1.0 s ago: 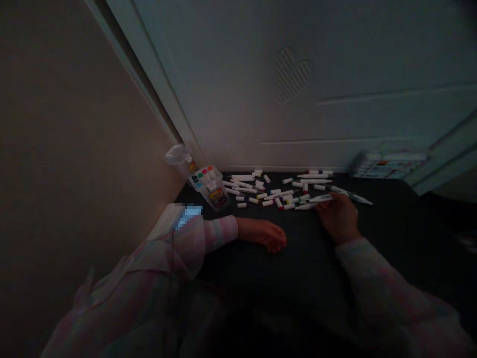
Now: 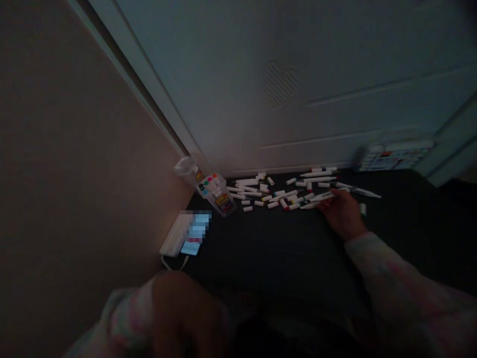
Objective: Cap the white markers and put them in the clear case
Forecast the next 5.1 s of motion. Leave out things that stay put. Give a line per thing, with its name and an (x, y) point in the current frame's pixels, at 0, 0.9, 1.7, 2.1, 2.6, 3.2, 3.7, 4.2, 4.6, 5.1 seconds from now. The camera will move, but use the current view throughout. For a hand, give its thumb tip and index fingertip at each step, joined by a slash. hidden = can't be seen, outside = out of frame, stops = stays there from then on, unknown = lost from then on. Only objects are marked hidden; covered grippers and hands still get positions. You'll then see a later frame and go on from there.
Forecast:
white dual-tip marker: (323, 197) (281, 201) (280, 201) (280, 202) (281, 202) (279, 203) (277, 204) (315, 197) (326, 194) (333, 194)
left hand: (231, 348)/(223, 332) (282, 207)/(280, 210) (275, 204)/(273, 203) (273, 203)/(273, 204) (274, 203)/(273, 204) (274, 208)/(272, 202) (275, 210)/(273, 203) (250, 199)/(251, 193) (248, 199)/(249, 192) (254, 203)/(257, 196)
right hand: (329, 192)/(334, 196) (287, 197)/(287, 201) (285, 204)/(284, 199) (285, 205)/(284, 199) (285, 206)/(284, 200) (286, 203)/(283, 196) (287, 199)/(281, 201) (322, 190)/(318, 191) (334, 189)/(330, 190) (340, 188)/(340, 194)

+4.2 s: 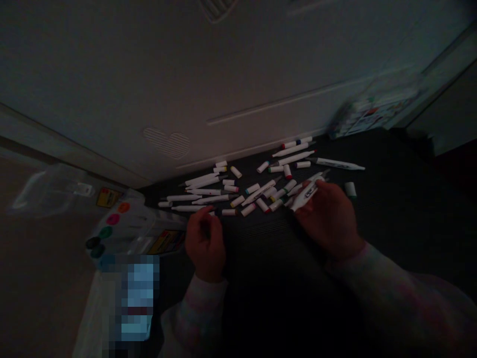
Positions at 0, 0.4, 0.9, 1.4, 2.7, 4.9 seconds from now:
white dual-tip marker: (307, 195) (318, 185) (326, 182) (316, 185) stops
clear plastic marker case: (138, 233) (138, 233) (138, 233) (138, 233) (138, 233) (123, 232)
left hand: (214, 219)/(212, 209) (212, 217)/(210, 205) (222, 218)/(224, 205) (226, 217)/(228, 208) (176, 238)/(122, 259) (164, 226)/(76, 248)
right hand: (314, 182)/(313, 187) (326, 175)/(326, 180) (332, 172)/(337, 183) (321, 173)/(328, 184) stops

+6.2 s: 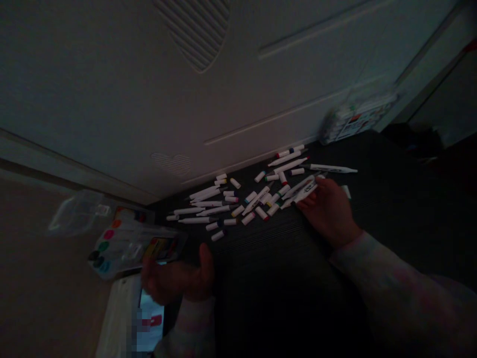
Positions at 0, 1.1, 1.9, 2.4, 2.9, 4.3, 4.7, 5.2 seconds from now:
left hand: (204, 245)/(149, 252) (228, 231)/(227, 221) (230, 234)/(233, 229) (227, 232)/(229, 224) (215, 240)/(215, 229) (215, 234)/(217, 227) (217, 233)/(215, 228) (222, 231)/(219, 232)

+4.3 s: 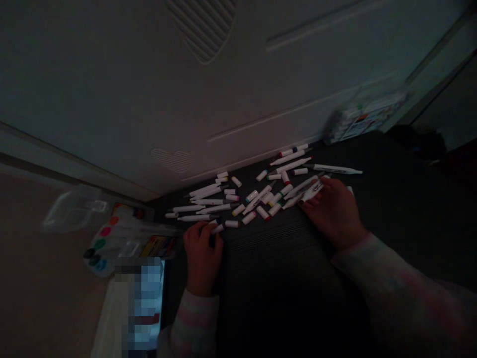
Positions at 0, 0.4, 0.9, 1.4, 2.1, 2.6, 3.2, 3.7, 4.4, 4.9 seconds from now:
white dual-tip marker: (313, 190) (313, 189) (313, 190) (312, 192) (312, 190) (307, 194) (293, 204) (294, 202) (289, 208) (282, 213)
white cap with blue end: (213, 223) (213, 223) (213, 223) (213, 223) (215, 226) (213, 231) (257, 234) (256, 226) (256, 234) (256, 236)
white cap with dark end: (218, 229) (218, 229) (221, 227) (226, 222) stops
left hand: (215, 233)/(217, 226) (217, 232)/(215, 227) (223, 230)/(219, 231) (229, 231)/(224, 224) (211, 232)/(213, 226) (212, 233)/(212, 223) (251, 242)/(258, 232) (251, 235)/(254, 226) (255, 238)/(252, 231) (258, 238)/(251, 232)
right hand: (317, 179)/(325, 188) (317, 180)/(325, 187) (316, 179)/(323, 188) (315, 180)/(320, 187) (315, 182)/(318, 183) (310, 182)/(316, 189) (298, 189)/(306, 200) (298, 189)/(304, 198) (292, 193)/(297, 203) (287, 197)/(290, 204)

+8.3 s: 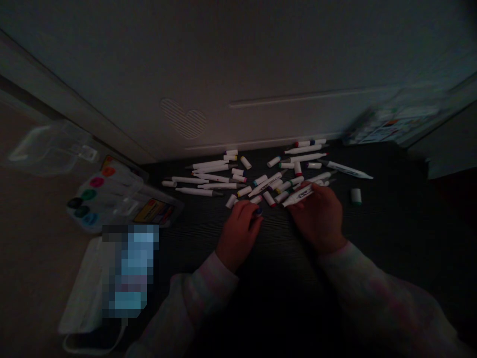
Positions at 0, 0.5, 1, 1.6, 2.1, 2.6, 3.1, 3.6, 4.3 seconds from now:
white cap with blue end: (256, 213) (258, 214) (258, 212) (257, 211) (258, 210) (257, 209) (256, 210) (225, 196) (226, 194)
left hand: (259, 218)/(261, 210) (260, 217)/(260, 213) (260, 216)/(261, 209) (259, 215)/(261, 207) (258, 214)/(260, 205) (259, 216)/(260, 201) (260, 215)/(258, 206) (226, 199)/(224, 195) (222, 200)/(223, 195)

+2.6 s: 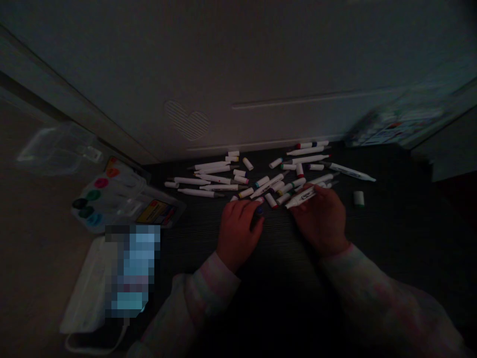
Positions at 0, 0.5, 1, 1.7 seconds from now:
white cap with blue end: (259, 211) (258, 212) (227, 197) (228, 195)
left hand: (260, 217)/(261, 203) (261, 216)/(260, 207) (228, 200)/(225, 196) (223, 201)/(225, 196)

